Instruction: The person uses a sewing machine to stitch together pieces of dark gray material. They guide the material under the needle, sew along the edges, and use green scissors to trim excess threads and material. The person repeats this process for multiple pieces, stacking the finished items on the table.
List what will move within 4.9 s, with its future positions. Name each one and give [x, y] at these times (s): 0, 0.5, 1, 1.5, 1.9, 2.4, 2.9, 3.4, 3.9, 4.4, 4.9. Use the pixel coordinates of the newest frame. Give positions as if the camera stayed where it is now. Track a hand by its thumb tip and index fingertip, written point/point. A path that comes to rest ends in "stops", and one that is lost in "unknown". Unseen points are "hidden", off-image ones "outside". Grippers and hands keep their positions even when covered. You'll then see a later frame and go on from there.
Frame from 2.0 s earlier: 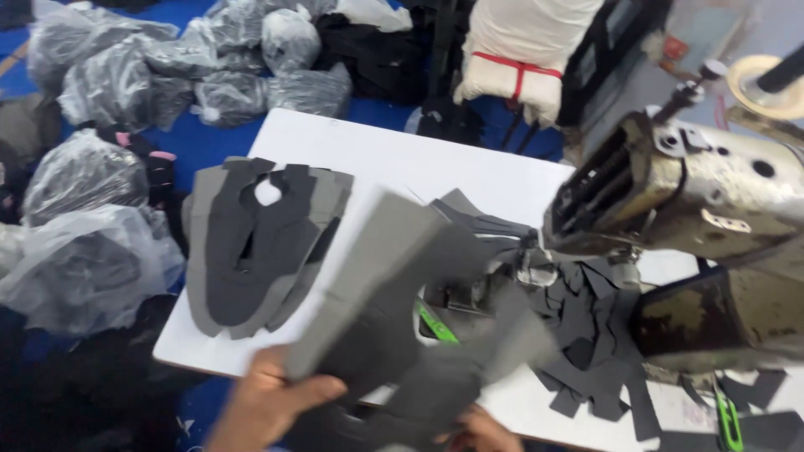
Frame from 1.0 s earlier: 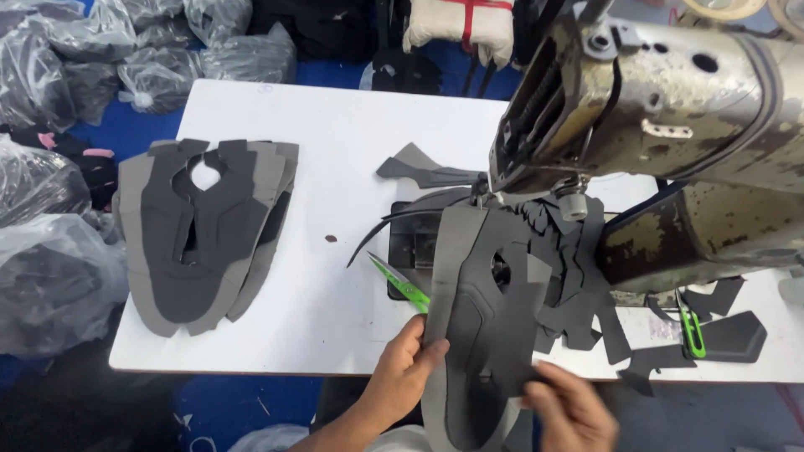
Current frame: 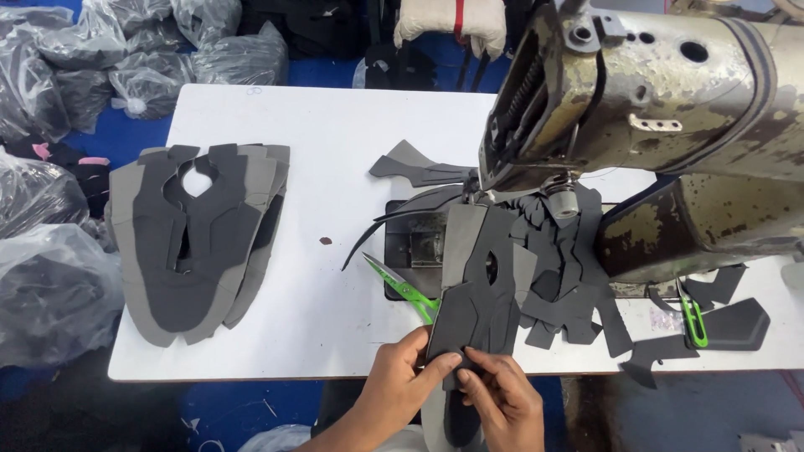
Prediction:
black and gray shoe upper: [477, 324] [464, 324] [456, 335] [457, 339] [458, 337] [461, 333] [479, 334] stops
small dark gray fabric patch: [450, 324] [435, 315] [412, 312] [414, 316] [414, 315] [405, 312] stops
left hand: [455, 356]/[446, 356] [440, 355]/[442, 350] [426, 346]/[427, 336] [430, 358]/[429, 338] [440, 369]/[437, 350] [442, 365]/[439, 343] [437, 358]/[431, 336] stops
right hand: [465, 375]/[468, 352] [503, 355]/[498, 334] [475, 375]/[466, 339] [463, 376]/[469, 337] [463, 379]/[471, 344] [521, 372]/[527, 344] stops

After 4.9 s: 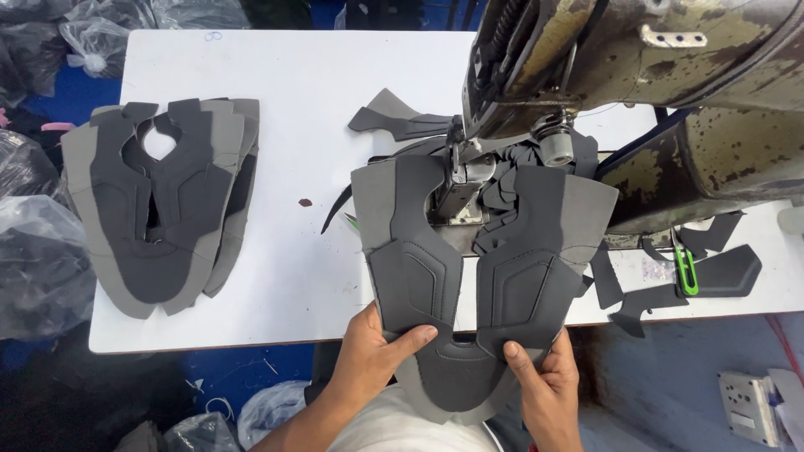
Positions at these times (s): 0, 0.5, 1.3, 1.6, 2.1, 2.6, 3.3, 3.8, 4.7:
black and gray shoe upper: [475, 305] [451, 300] [468, 313] [478, 314] [476, 317] [475, 314] [480, 309] [480, 298] [475, 259]
small dark gray fabric patch: [391, 280] [393, 286] [432, 292] [444, 297] [440, 293] [438, 289] [450, 315] [454, 306] [455, 256]
left hand: [431, 332]/[423, 309] [432, 337]/[428, 309] [461, 351]/[457, 322] [465, 355]/[460, 330] [454, 311]/[448, 294] [449, 302]/[445, 286] [444, 285]/[429, 301] [445, 271]/[431, 295] [449, 218]/[438, 238]
right hand: [512, 345]/[524, 313] [523, 328]/[545, 296] [491, 349]/[489, 324] [488, 354]/[497, 340] [488, 360]/[493, 343] [488, 358]/[495, 345] [495, 374]/[507, 353] [498, 369]/[512, 347] [498, 308]/[527, 248]

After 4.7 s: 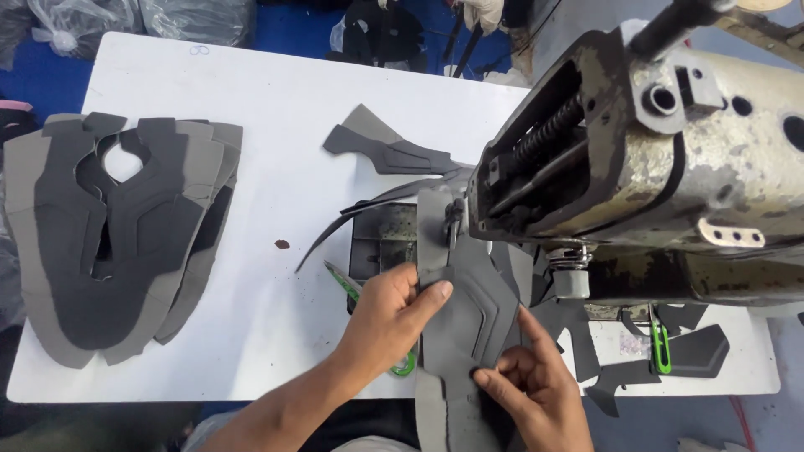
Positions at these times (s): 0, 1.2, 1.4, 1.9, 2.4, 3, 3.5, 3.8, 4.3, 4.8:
black and gray shoe upper: [467, 326] [468, 305] [467, 303] [469, 304] [469, 309] [472, 309] [468, 307] [465, 306] [465, 301] [470, 287]
small dark gray fabric patch: [447, 320] [442, 277] [443, 276] [441, 276] [443, 278] [444, 278] [438, 281] [435, 281] [435, 272] [438, 242]
left hand: [448, 288]/[433, 305] [462, 326]/[438, 253] [465, 325]/[443, 249] [465, 325]/[445, 252] [465, 325]/[446, 261] [468, 329]/[449, 257] [439, 329]/[411, 265] [432, 324]/[416, 262] [431, 318]/[407, 249] [435, 283]/[410, 222]
right hand: [485, 377]/[520, 312] [482, 334]/[522, 272] [486, 331]/[520, 273] [498, 328]/[506, 290] [492, 332]/[509, 290] [496, 334]/[508, 295] [486, 338]/[517, 289] [485, 338]/[518, 287] [485, 330]/[518, 279] [491, 295]/[505, 278]

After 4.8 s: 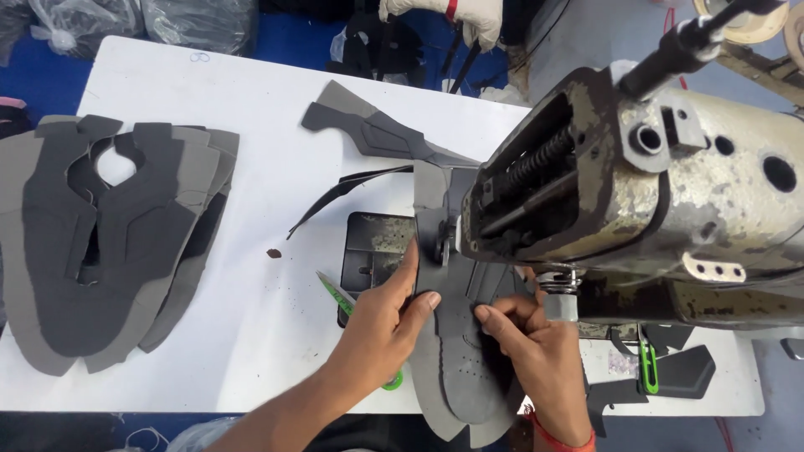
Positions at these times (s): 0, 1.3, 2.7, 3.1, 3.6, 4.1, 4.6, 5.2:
black and gray shoe upper: [467, 304] [415, 297] [414, 262] [421, 268] [438, 280] [445, 277] [444, 274] [441, 263]
left hand: [433, 299]/[410, 237] [433, 289]/[435, 231] [429, 248]/[442, 194] [435, 248]/[439, 188] [431, 229]/[429, 205] [432, 268]/[422, 217] [431, 269]/[414, 217] [428, 256]/[412, 218]
right hand: [487, 311]/[502, 295] [464, 287]/[467, 258] [457, 332]/[447, 340] [455, 318]/[422, 330] [459, 328]/[464, 310] [479, 313]/[490, 293] [482, 302]/[487, 292] [486, 288]/[489, 274]

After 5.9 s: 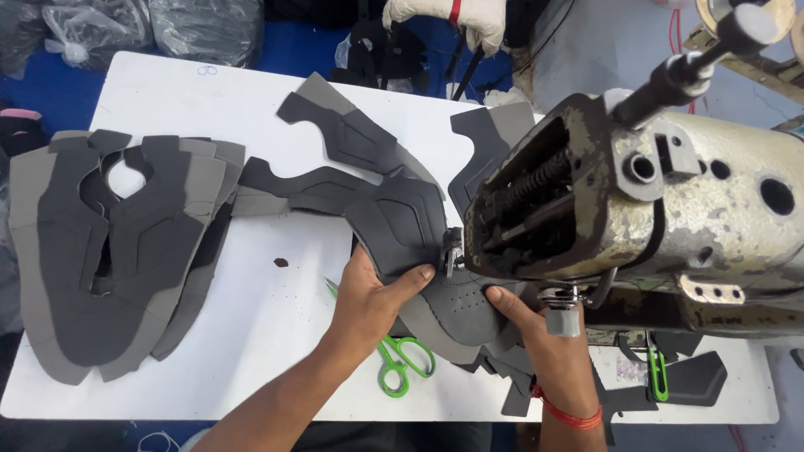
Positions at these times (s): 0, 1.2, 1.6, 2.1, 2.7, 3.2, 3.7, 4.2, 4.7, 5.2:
black and gray shoe upper: [440, 274] [445, 270] [464, 294] [441, 299] [440, 305] [436, 306] [440, 295] [445, 292] [406, 283] [401, 278]
black and gray shoe upper: [345, 161] [345, 176] [317, 187] [324, 233] [314, 247] [313, 248] [306, 216] [330, 87] hidden hidden
green scissors: [389, 352] [394, 362] [401, 375] [399, 386] [366, 392] [353, 374] [383, 364] [425, 353] stops
left hand: [429, 269]/[418, 237] [383, 238]/[379, 217] [346, 255]/[327, 241] [317, 310]/[313, 260] [308, 337]/[294, 268] [301, 338]/[294, 268] [290, 298]/[288, 231] [376, 288]/[389, 317] [425, 295]/[429, 293] [421, 297]/[427, 301]
right hand: [494, 291]/[505, 298] [400, 394]/[416, 363] [424, 415]/[434, 416] [404, 435]/[426, 437] outside/[402, 430] [353, 431]/[388, 410] [381, 411]/[403, 412] [441, 393]/[459, 375] [493, 337]/[518, 297] [496, 332]/[509, 301]

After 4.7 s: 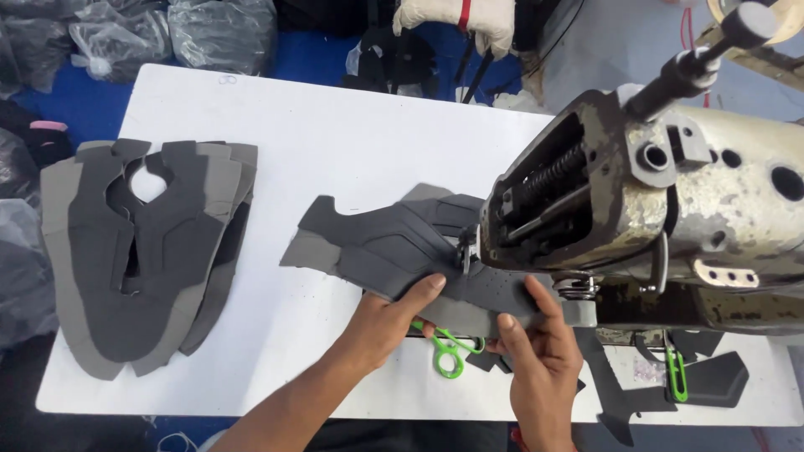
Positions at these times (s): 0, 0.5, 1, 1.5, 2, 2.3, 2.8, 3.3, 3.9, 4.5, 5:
black and gray shoe upper: [421, 264] [416, 259] [417, 223] [417, 231] [419, 239] stops
small dark gray fabric patch: hidden hidden hidden hidden hidden hidden hidden hidden [577, 332] [589, 338] [460, 375]
black and gray shoe upper: [134, 259] [134, 259] [134, 259] [134, 259] [134, 259] [134, 259] [134, 259] [134, 259] [134, 259] [149, 264] [155, 261]
left hand: [439, 278]/[442, 277] [435, 280]/[440, 285] [439, 239]/[446, 251] [425, 295]/[428, 302] [417, 408]/[412, 403] [423, 406]/[416, 401] [426, 411]/[415, 408] [424, 409]/[412, 408] [339, 300]/[392, 310] [140, 239]/[105, 236] [131, 260]/[51, 254]
right hand: [506, 319]/[530, 281] [509, 314]/[520, 284] [519, 259]/[515, 271] [508, 407]/[506, 392] [552, 344]/[554, 333] [549, 232]/[556, 212] [556, 228]/[549, 211] [556, 286]/[557, 277] [565, 303]/[579, 276] [622, 353]/[626, 348] [485, 414]/[477, 398]

